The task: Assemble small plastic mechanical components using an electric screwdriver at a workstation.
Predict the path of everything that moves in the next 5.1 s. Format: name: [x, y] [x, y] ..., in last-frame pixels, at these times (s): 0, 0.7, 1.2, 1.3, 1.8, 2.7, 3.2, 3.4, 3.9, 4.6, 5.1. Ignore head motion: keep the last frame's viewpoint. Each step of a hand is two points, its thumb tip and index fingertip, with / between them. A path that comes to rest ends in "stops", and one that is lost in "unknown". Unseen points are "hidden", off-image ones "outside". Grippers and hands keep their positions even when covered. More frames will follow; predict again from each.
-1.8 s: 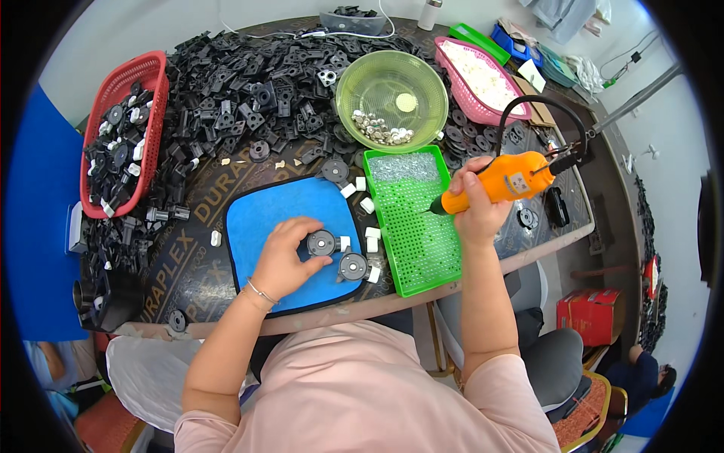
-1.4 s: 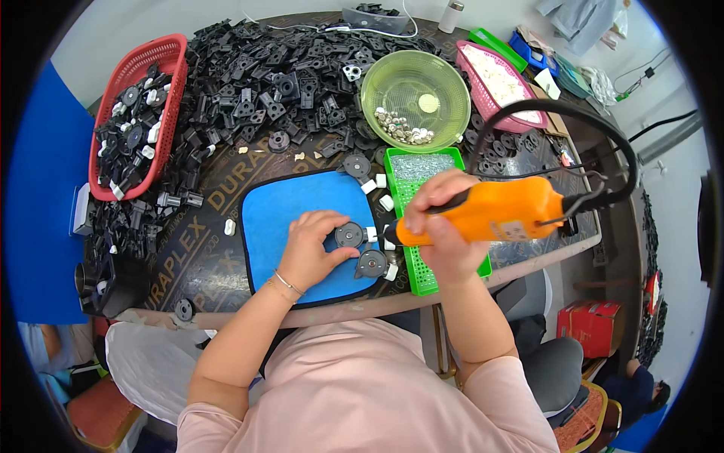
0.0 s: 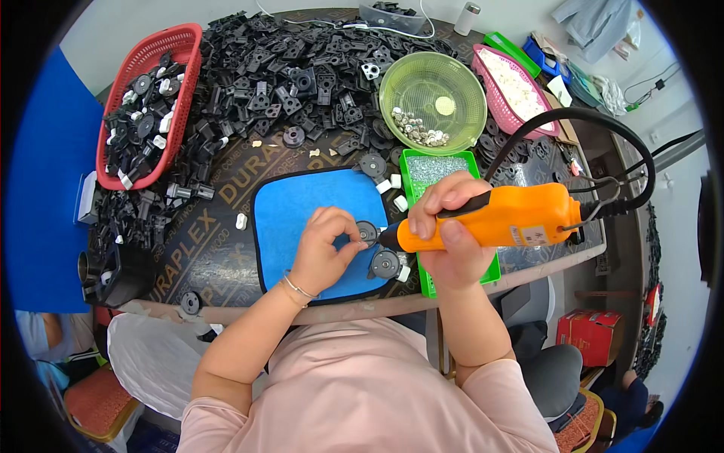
orange electric screwdriver: [500, 219] [504, 227] [500, 227] [498, 226] [467, 204] [544, 186] [532, 191] [530, 189] [486, 215] [426, 195] [550, 200]
left hand: [362, 246]/[354, 241] [364, 250]/[359, 241] [363, 247]/[359, 240] [364, 247]/[360, 241] [363, 253]/[364, 219] [365, 252]/[361, 220] [367, 250]/[359, 219] [365, 251]/[359, 219] [368, 249]/[362, 218] [372, 249]/[370, 219] [353, 227]/[353, 184]
right hand: [445, 226]/[449, 200] [449, 233]/[453, 204] [441, 233]/[447, 206] [439, 232]/[446, 205] [407, 209]/[420, 189] [512, 174]/[521, 160] [498, 180]/[510, 169] [494, 179]/[506, 170] [423, 221]/[435, 197] [363, 225]/[372, 203] [524, 193]/[532, 174]

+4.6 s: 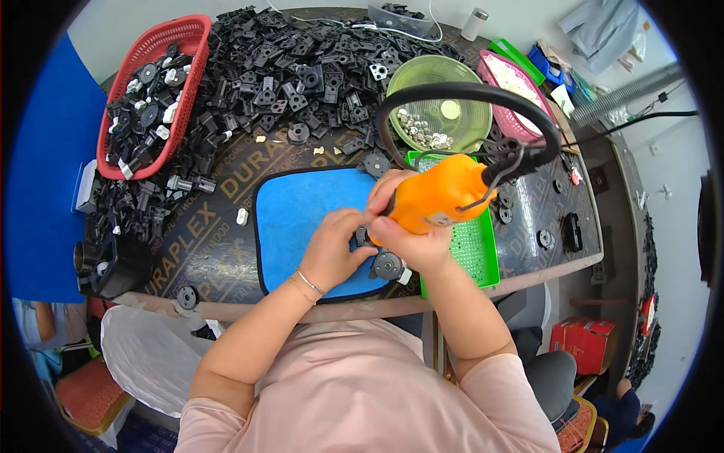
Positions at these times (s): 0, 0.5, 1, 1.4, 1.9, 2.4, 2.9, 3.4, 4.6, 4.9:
orange electric screwdriver: [432, 197] [552, 206] [536, 207] [533, 204] [489, 190] [448, 181] [533, 181] [521, 189] [423, 154] [423, 155]
round black plastic assembly with white end: [377, 164] [377, 164] [369, 198] [369, 211] stops
left hand: [372, 250]/[372, 220] [354, 227]/[356, 184] [368, 213]/[359, 186] [369, 229]/[364, 198] [372, 229]/[367, 197] [374, 230]/[370, 202] [374, 230]/[368, 201] [373, 230]/[368, 202] [380, 228]/[371, 206] [380, 228]/[371, 204]
right hand: [368, 225]/[378, 203] [527, 199]/[535, 181] [503, 197]/[519, 185] [500, 193]/[514, 183] [434, 189]/[447, 170] [392, 188]/[403, 174] [492, 175]/[503, 161] [484, 180]/[496, 169] [371, 166]/[383, 151] [376, 169]/[387, 151]

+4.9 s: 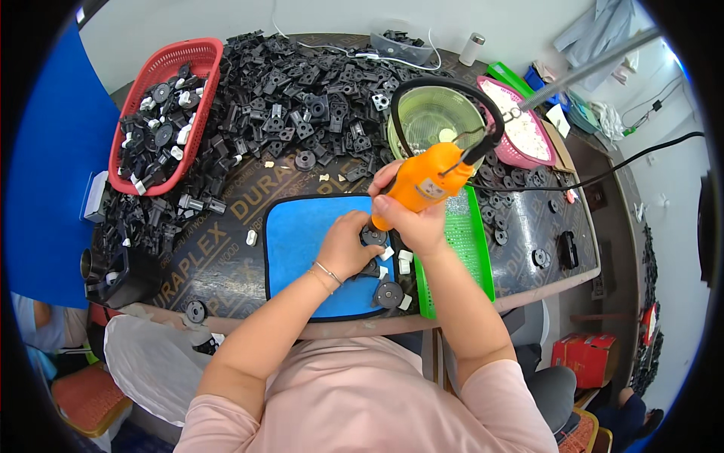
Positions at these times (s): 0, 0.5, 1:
orange electric screwdriver: [421, 183] [571, 228] [559, 237]
round black plastic assembly with white end: [373, 236] [380, 256] hidden
left hand: [381, 251]/[373, 228] [381, 293]/[388, 247] [368, 294]/[384, 271]
right hand: [379, 197]/[389, 180] [559, 211]/[567, 204] [549, 223]/[556, 216]

